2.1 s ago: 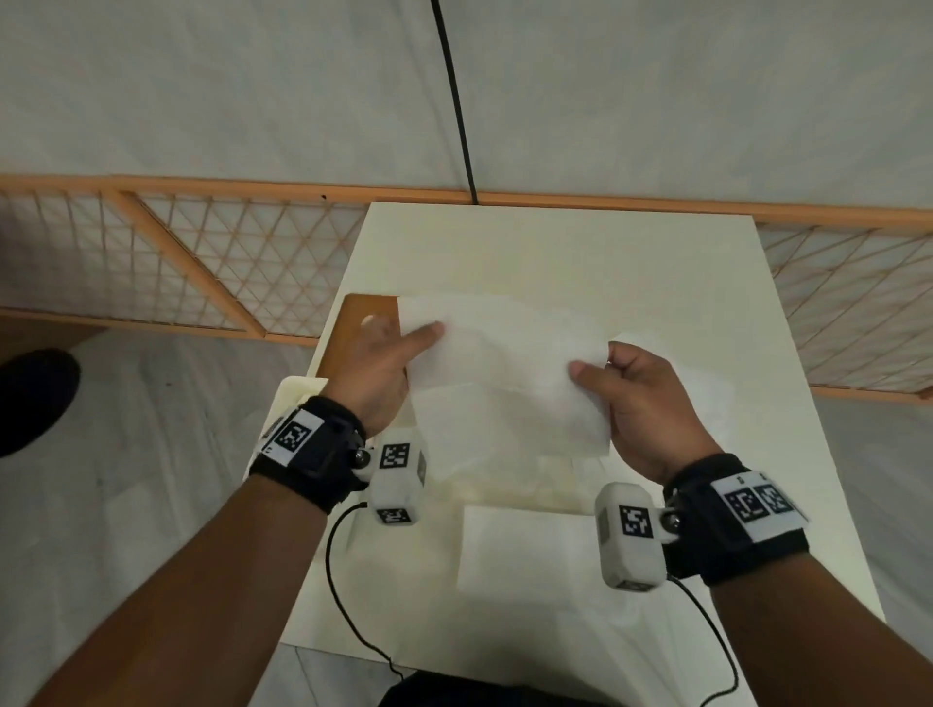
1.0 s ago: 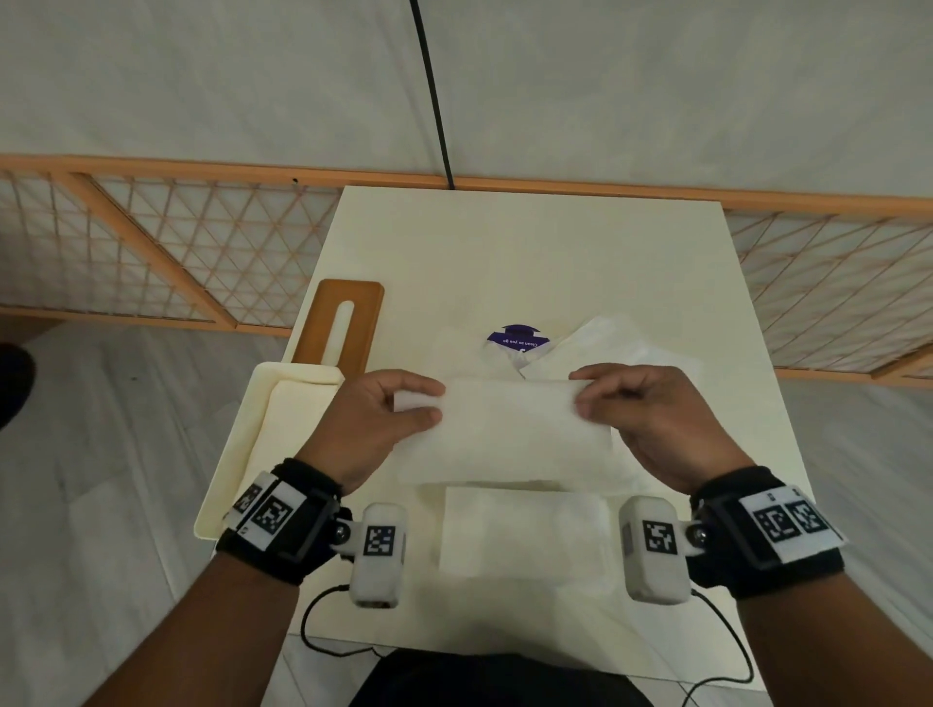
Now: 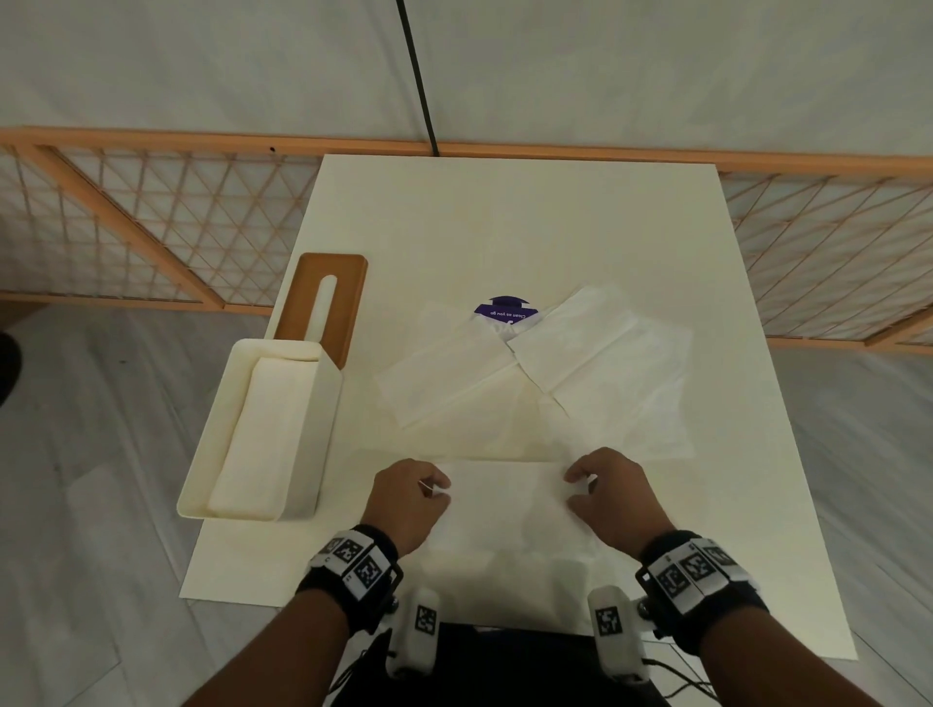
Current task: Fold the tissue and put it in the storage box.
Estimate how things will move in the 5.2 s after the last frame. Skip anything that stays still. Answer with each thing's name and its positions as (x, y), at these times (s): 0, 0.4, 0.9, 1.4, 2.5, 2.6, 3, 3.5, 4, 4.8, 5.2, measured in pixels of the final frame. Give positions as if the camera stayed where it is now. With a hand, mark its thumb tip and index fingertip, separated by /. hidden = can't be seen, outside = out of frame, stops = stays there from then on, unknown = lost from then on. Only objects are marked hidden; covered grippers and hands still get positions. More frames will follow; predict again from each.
white tissue: (449, 375) (449, 375) (449, 375) (465, 362) (403, 464) (395, 481) (395, 444) (456, 393) (483, 385) (501, 426) (506, 502)
left hand: (444, 491)/(446, 486) (442, 467)/(433, 469) (406, 399)/(384, 394) (416, 406)/(416, 408) (354, 391)/(337, 349) (346, 395)/(329, 359) (358, 387)/(326, 334) (368, 416)/(375, 419) (409, 388)/(422, 362) (425, 392)/(422, 384) (448, 487)/(447, 475)
right hand: (578, 502)/(568, 486) (583, 506)/(575, 489) (583, 476)/(588, 457) (560, 466)/(567, 453) (489, 404)/(477, 382) (485, 401)/(480, 397) (465, 418)/(450, 414) (503, 424)/(486, 346) (550, 373)/(563, 302) (594, 367)/(577, 381) (574, 497)/(573, 447)

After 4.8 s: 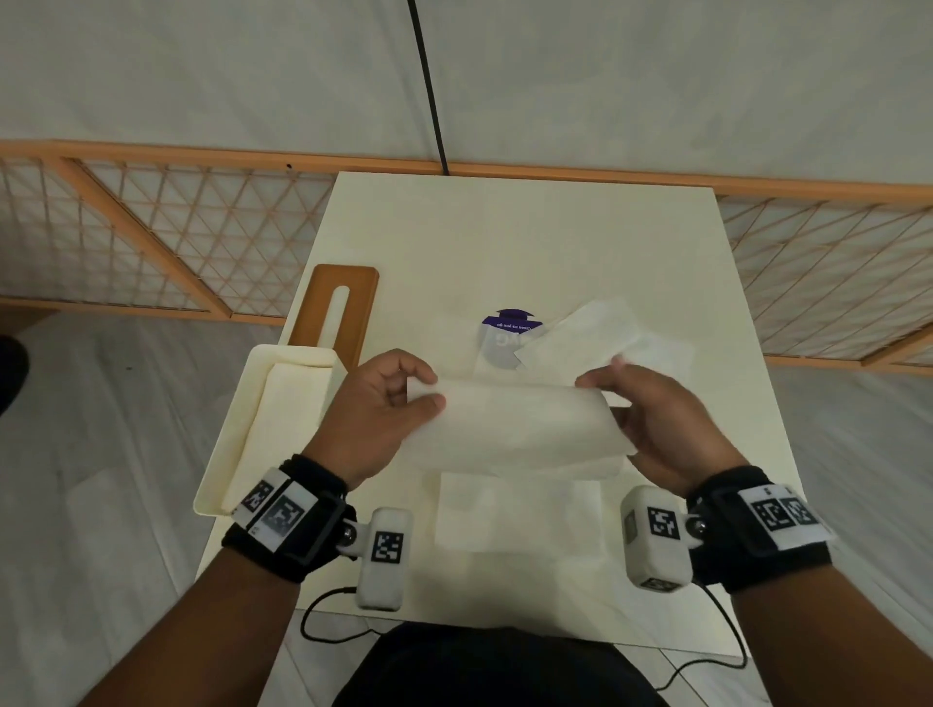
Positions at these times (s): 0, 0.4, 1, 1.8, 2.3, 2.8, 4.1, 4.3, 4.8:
white tissue: (513, 427) (514, 505) stops
white tissue: (466, 357) (466, 357) (466, 357) (466, 357) (497, 369) (429, 344) (468, 389) (478, 412) (508, 470)
left hand: (439, 396)/(436, 387) (456, 491)/(455, 479) (457, 487)/(437, 478) (437, 428)/(434, 424) (444, 410)/(444, 411) (388, 357)/(427, 341) (383, 397)/(409, 378) (376, 362)/(407, 390) (446, 466)/(444, 447)
right hand: (600, 374)/(583, 388) (579, 502)/(577, 454) (573, 506)/(575, 476) (590, 504)/(619, 512) (610, 465)/(619, 459) (514, 390)/(492, 387) (572, 388)/(556, 375) (583, 365)/(563, 388) (570, 460)/(567, 443)

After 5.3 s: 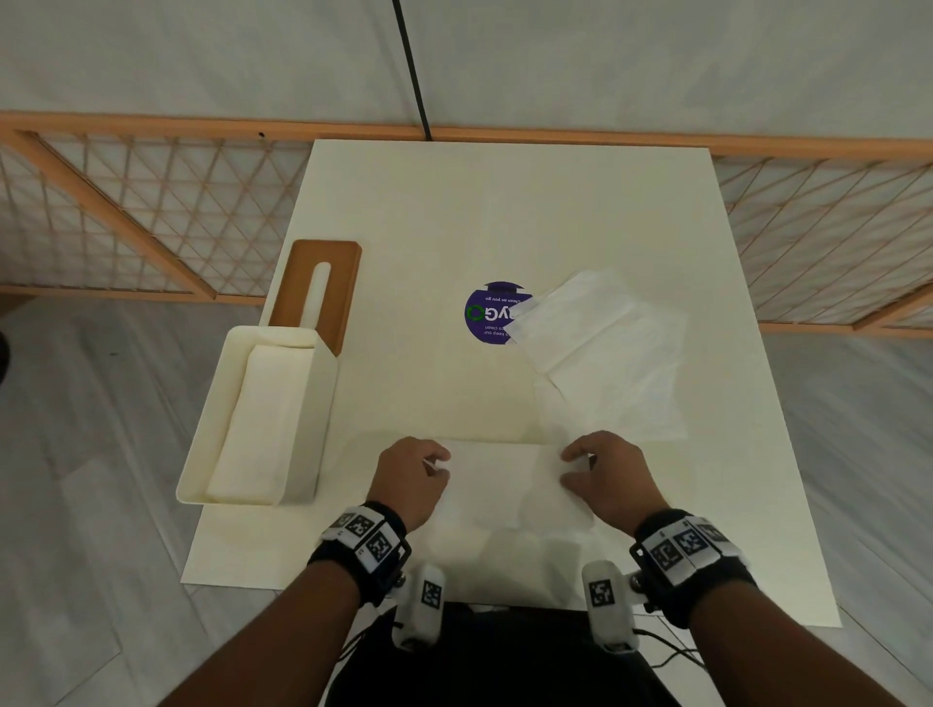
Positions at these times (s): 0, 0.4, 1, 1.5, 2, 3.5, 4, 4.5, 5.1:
white tissue: (588, 338) (588, 338) (638, 314) (663, 289) (616, 276) (487, 425) (506, 486) (509, 493) (509, 493)
white tissue: hidden hidden hidden hidden hidden (586, 329) (586, 329) (586, 329) (607, 321)
left hand: (443, 469)/(446, 458) (439, 465)/(431, 482) (563, 368)/(555, 359) (559, 285)/(552, 300) (572, 342)/(580, 351) (423, 417)/(425, 397) (442, 483)/(444, 469) (453, 420)/(441, 418) (522, 348)/(512, 349)
right hand: (566, 482)/(565, 465) (582, 482)/(594, 473) (620, 466)/(632, 459) (645, 414)/(654, 417) (565, 312)/(545, 316) (564, 429)/(559, 398) (573, 492)/(564, 465) (577, 476)/(587, 452) (629, 462)/(641, 453)

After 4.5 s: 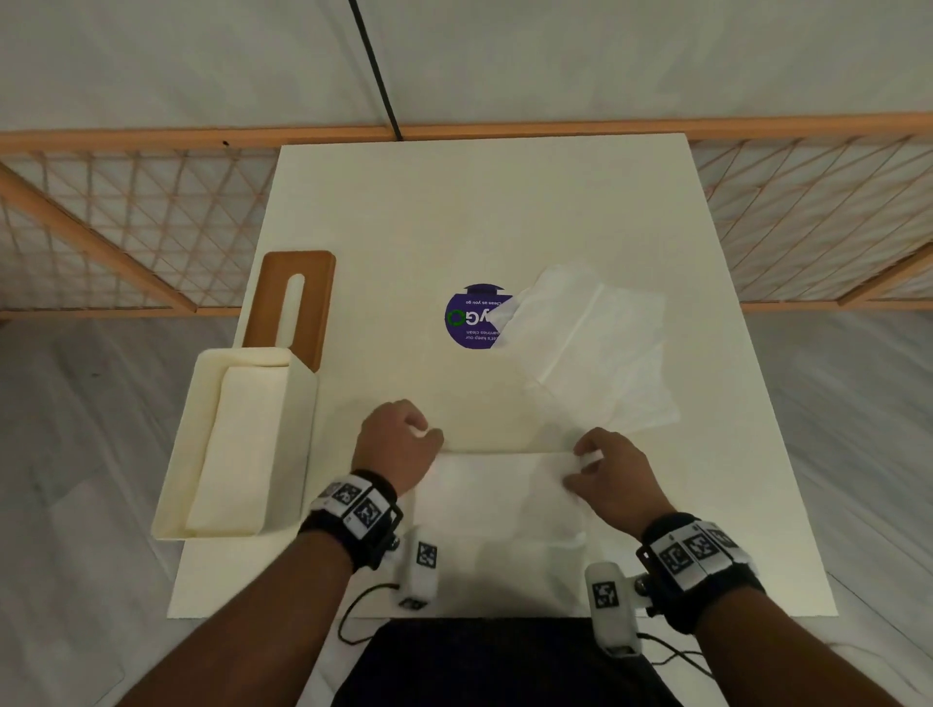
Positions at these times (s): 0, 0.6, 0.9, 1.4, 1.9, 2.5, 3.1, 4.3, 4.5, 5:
white tissue: (571, 335) (587, 322) (604, 324) (474, 329) (436, 418) (438, 397) (462, 435) (499, 501) stops
left hand: (437, 432)/(425, 431) (506, 351)/(496, 353) (519, 317)/(509, 320) (377, 319)/(364, 305) (367, 397)/(373, 364) (296, 333)/(365, 365) (384, 439)/(386, 410) (462, 377)/(447, 367) (491, 337)/(470, 330) (510, 304)/(506, 304)
right hand: (567, 481)/(575, 457) (619, 464)/(630, 454) (615, 419)/(627, 411) (527, 389)/(508, 329) (509, 375)/(493, 359) (565, 319)/(507, 361) (536, 431)/(526, 406) (577, 474)/(585, 461) (600, 467)/(611, 457) (630, 421)/(640, 413)

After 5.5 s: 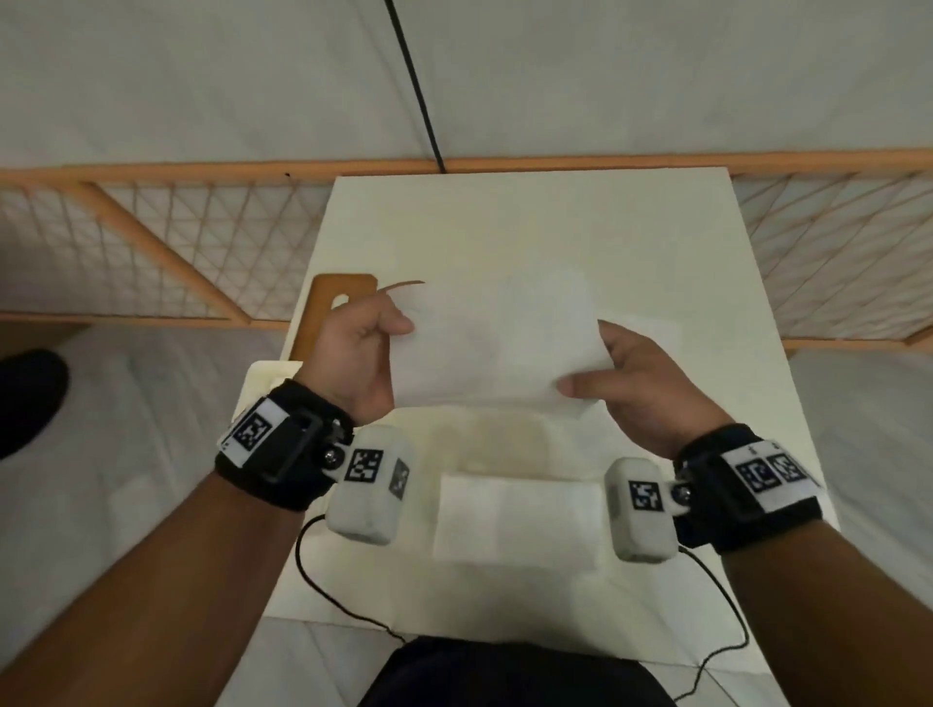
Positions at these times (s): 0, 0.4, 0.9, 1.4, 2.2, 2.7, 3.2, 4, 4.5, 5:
white tissue: (496, 343) (466, 413) (462, 419) (477, 446) (514, 519) (520, 520) (526, 530) stops
white tissue: hidden hidden (613, 371) (613, 371) (613, 371) (613, 371) (613, 371) (632, 368) (626, 349) (614, 308)
left hand: (424, 331)/(456, 305) (396, 406)/(406, 382) (377, 402)/(399, 382) (391, 403)/(400, 407) (450, 513)/(451, 498) (446, 505)/(442, 495) (511, 399)/(505, 389) (563, 343)/(551, 350) (570, 336)/(570, 334) (604, 307)/(582, 267)
right hand: (560, 389)/(549, 341) (521, 403)/(509, 373) (555, 402)/(531, 385) (569, 380)/(552, 415) (577, 520)/(568, 498) (582, 518)/(593, 494) (617, 489)/(633, 475) (663, 471)/(673, 468) (662, 461)/(670, 460) (671, 378)/(698, 360)

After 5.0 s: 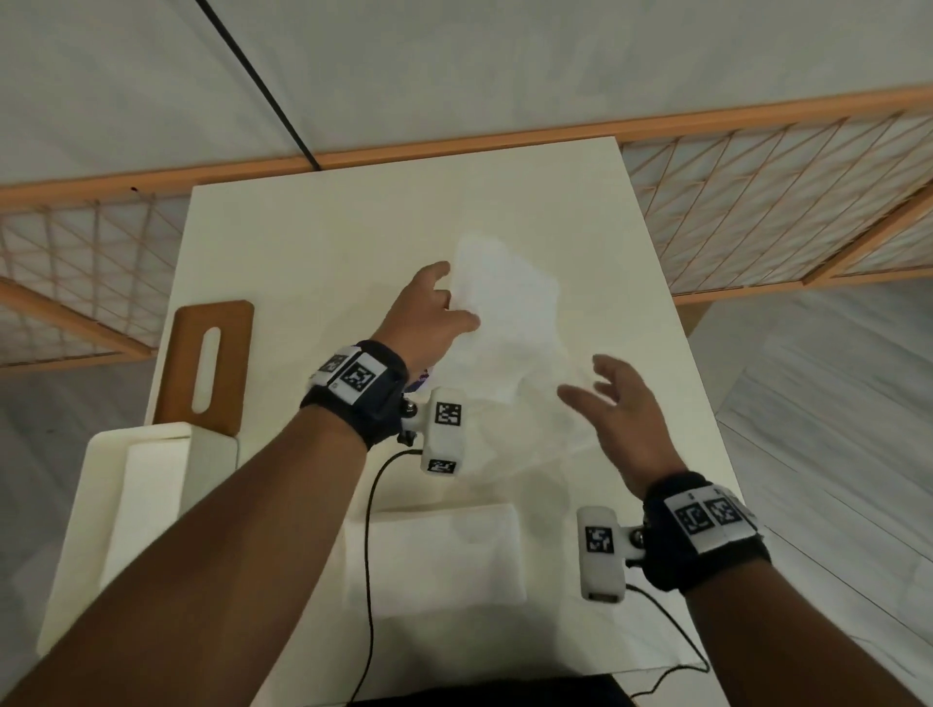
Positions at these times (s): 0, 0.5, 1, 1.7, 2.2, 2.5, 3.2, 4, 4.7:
white tissue: (493, 321) (383, 433) (345, 499) (392, 539) (429, 553) (434, 553) (453, 557) stops
white tissue: (525, 423) (525, 423) (525, 423) (525, 423) (525, 423) (525, 423) (525, 423) (492, 396) (384, 469)
left hand: (481, 320)/(459, 275) (305, 410)/(324, 382) (240, 497)/(262, 483) (300, 550)/(298, 519) (352, 573)/(355, 552) (350, 561)/(338, 539) (424, 441)/(408, 430) (447, 397)/(444, 397) (294, 503)/(309, 478)
right hand: (562, 387)/(592, 359) (451, 408)/(441, 393) (456, 468)/(414, 464) (463, 520)/(452, 496) (496, 546)/(484, 515) (483, 545)/(503, 506) (531, 507)/(553, 488) (567, 456)/(580, 447) (433, 473)/(419, 455)

